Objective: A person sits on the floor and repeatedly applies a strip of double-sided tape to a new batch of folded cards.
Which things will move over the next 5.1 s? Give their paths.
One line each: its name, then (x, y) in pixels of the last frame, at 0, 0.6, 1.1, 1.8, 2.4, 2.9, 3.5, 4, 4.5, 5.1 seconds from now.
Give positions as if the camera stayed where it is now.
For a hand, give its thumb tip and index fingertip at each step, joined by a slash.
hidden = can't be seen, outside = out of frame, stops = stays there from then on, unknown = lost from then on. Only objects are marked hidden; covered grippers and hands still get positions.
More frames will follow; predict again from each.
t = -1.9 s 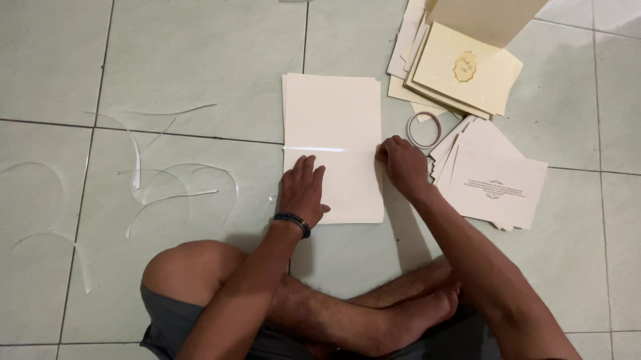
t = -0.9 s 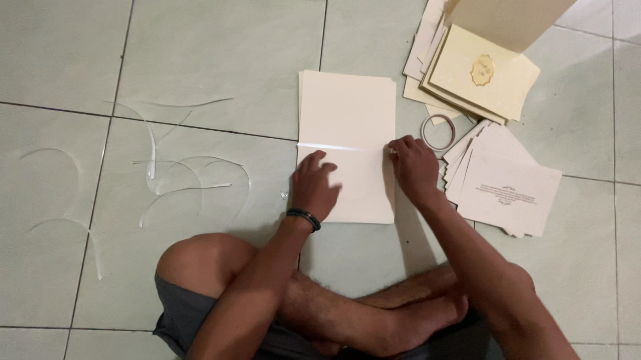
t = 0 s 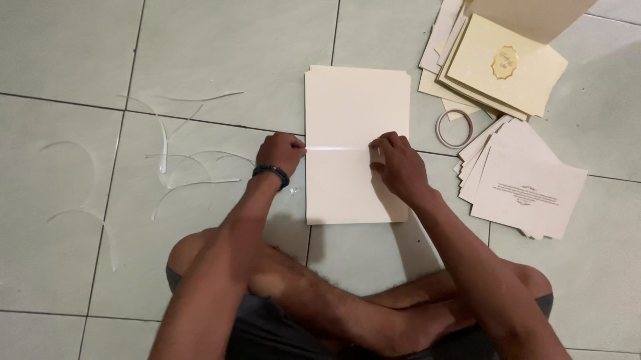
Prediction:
thin tape backing strip: (353, 149) (353, 149) (353, 149) (353, 149) (359, 147) (365, 146) (452, 140) hidden hidden hidden
left hand: (302, 157)/(306, 154) (302, 155)/(299, 158) (306, 156)/(301, 156) (307, 165)/(309, 160) (304, 161)/(305, 150) (309, 162)/(299, 144) (308, 161)/(302, 142) (308, 159)/(308, 136) (321, 171)/(329, 141) (362, 195)/(361, 169)
right hand: (377, 173)/(374, 156) (376, 173)/(373, 156) (361, 176)/(374, 156) (362, 175)/(373, 153) (310, 159)/(317, 142) (315, 150)/(319, 149) (517, 146)/(514, 138) (515, 131)/(507, 105) (376, 94)/(370, 77) (385, 133)/(370, 131)

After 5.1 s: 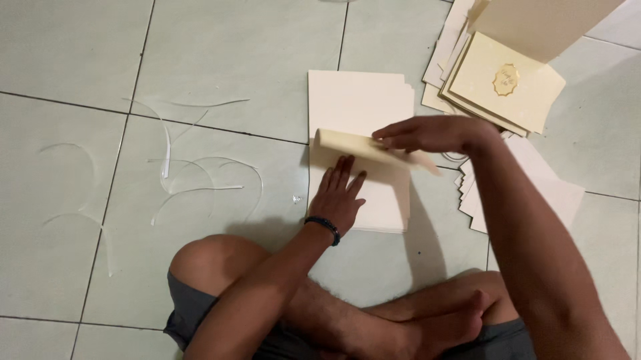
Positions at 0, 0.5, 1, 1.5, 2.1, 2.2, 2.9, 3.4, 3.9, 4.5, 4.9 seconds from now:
cream card cover with gold emblem: (365, 162) (363, 176) (364, 184) (367, 186) (368, 187) (365, 187) (362, 189) (369, 181) (368, 169) (368, 157) (371, 153)
white printed insert sheet: (558, 203) (558, 203) (558, 203) (558, 203) (558, 203) (558, 203) (558, 203) (558, 203) (545, 218) (584, 226) (454, 212)
left hand: (366, 205)/(365, 179) (368, 204)/(361, 187) (347, 190)/(363, 178) (359, 206)/(356, 195) (360, 205)/(361, 184) (361, 206)/(359, 184) (360, 207)/(362, 185) (378, 193)/(364, 181) (367, 187)/(365, 158) (359, 185)/(362, 160) (361, 175)/(361, 166)
right hand: (394, 145)/(378, 142) (374, 166)/(361, 150) (355, 193)/(353, 160) (323, 184)/(323, 158) (373, 178)/(361, 159) (341, 175)/(329, 157) (425, 180)/(413, 174) (470, 194)/(465, 179) (545, 223)/(593, 231) (632, 230)/(632, 226) (482, 203)/(483, 196)

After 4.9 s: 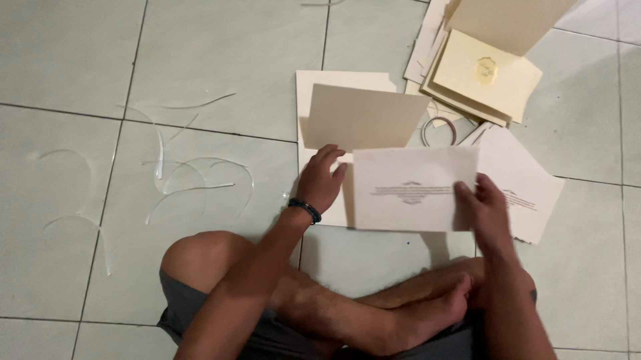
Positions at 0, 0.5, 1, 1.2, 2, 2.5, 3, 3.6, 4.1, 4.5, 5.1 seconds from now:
white printed insert sheet: (414, 190) (369, 200) (356, 192) (349, 197) (349, 189) (349, 188) (349, 187) (349, 186) (351, 187) stops
left hand: (345, 171)/(345, 162) (324, 183)/(329, 188) (320, 170)/(313, 163) (308, 170)/(310, 170) (304, 166)/(307, 166) (300, 167)/(304, 167) stops
right hand: (459, 191)/(461, 185) (415, 197)/(411, 193) (398, 192)/(396, 192) (395, 185)/(391, 188) (390, 182)/(390, 186) (389, 179)/(389, 185) (390, 178)/(389, 183) (390, 177)/(389, 183) (389, 177)/(390, 182) (389, 177)/(390, 181) (392, 179)/(396, 181)

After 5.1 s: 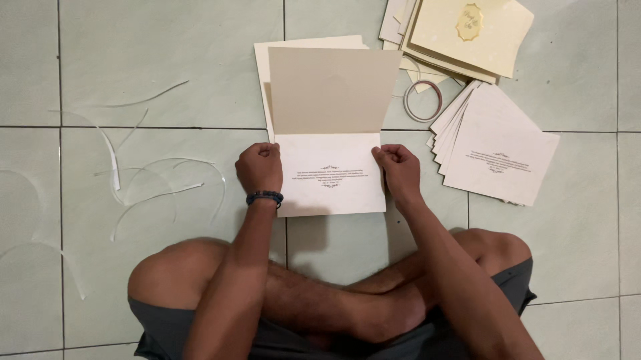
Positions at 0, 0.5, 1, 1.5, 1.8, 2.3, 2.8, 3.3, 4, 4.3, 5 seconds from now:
cream card cover with gold emblem: (329, 133) (329, 133) (329, 133) (329, 133) (329, 133) (329, 133) (329, 133) (329, 133) (327, 129) (327, 125) (331, 168)
left hand: (274, 153)/(275, 154) (272, 153)/(272, 152) (275, 153)/(275, 154) (274, 153)/(273, 153) (275, 152)/(273, 153) (275, 153)/(275, 154) (301, 163)/(302, 146) (324, 175)/(319, 152) (337, 197)/(326, 167) (334, 194)/(326, 164) (333, 202)/(330, 189)
right hand: (375, 156)/(379, 157) (376, 156)/(382, 155) (377, 156)/(384, 154) (375, 157)/(383, 153) (376, 156)/(383, 153) (375, 156)/(383, 153) (372, 157)/(372, 148) (352, 167)/(352, 144) (341, 46)/(344, 33) (341, 36)/(342, 25) (321, 173)/(312, 142)

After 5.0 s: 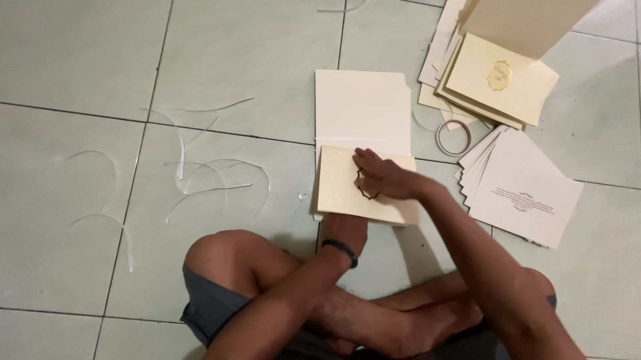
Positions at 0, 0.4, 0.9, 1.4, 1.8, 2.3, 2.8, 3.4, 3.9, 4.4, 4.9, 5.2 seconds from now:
cream card cover with gold emblem: (367, 185) (367, 185) (367, 184) (365, 186) (363, 188) (362, 187) (364, 185) (360, 184) (359, 186) (369, 211) (366, 195) (417, 146)
left hand: (365, 215)/(363, 204) (369, 244)/(361, 223) (362, 240)/(360, 236) (342, 196)/(332, 167) (353, 201)/(335, 172) (361, 205)/(337, 173) (365, 202)/(342, 173) (363, 206)/(336, 173) (341, 179)/(341, 158) (337, 190)/(340, 192) (324, 173)/(331, 165) (318, 155)/(319, 145)
right hand: (361, 186)/(354, 159) (329, 184)/(331, 159) (324, 180)/(323, 159) (337, 177)/(320, 155) (359, 184)/(357, 160) (400, 186)/(401, 168) (330, 172)/(328, 155) (407, 182)/(400, 169) (378, 174)/(378, 158) (400, 190)/(404, 187) (416, 196)/(417, 177) (471, 164)/(482, 156)

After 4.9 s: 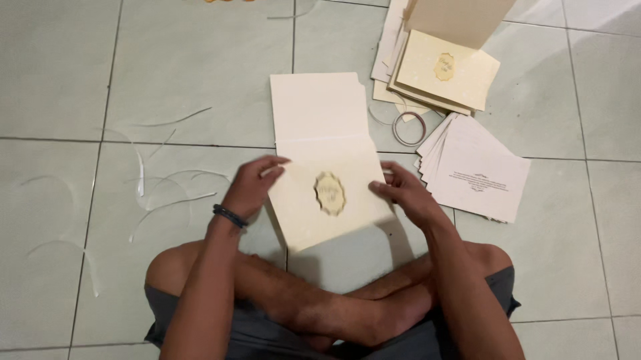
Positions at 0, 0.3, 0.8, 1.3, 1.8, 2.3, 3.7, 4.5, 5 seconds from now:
cream card cover with gold emblem: (330, 194) (377, 138) (424, 62) stops
cream card cover with gold emblem: (322, 138) (322, 138) (322, 138) (322, 138) (314, 141) (312, 141) (305, 153) (310, 175) (316, 154)
left hand: (282, 176)/(290, 168) (276, 159)/(277, 150) (280, 174)/(277, 165) (302, 194)/(276, 165) (302, 194)/(277, 166) (304, 194)/(280, 172) (317, 197)/(310, 182) (346, 209)/(328, 198) (344, 209)/(324, 183)
right hand: (374, 188)/(374, 171) (422, 152)/(433, 144) (478, 117)/(492, 119) (345, 132)/(350, 104) (329, 128)/(335, 87) (333, 88)/(346, 85) (334, 130)/(323, 126) (303, 179)/(312, 157) (389, 106)/(380, 106)

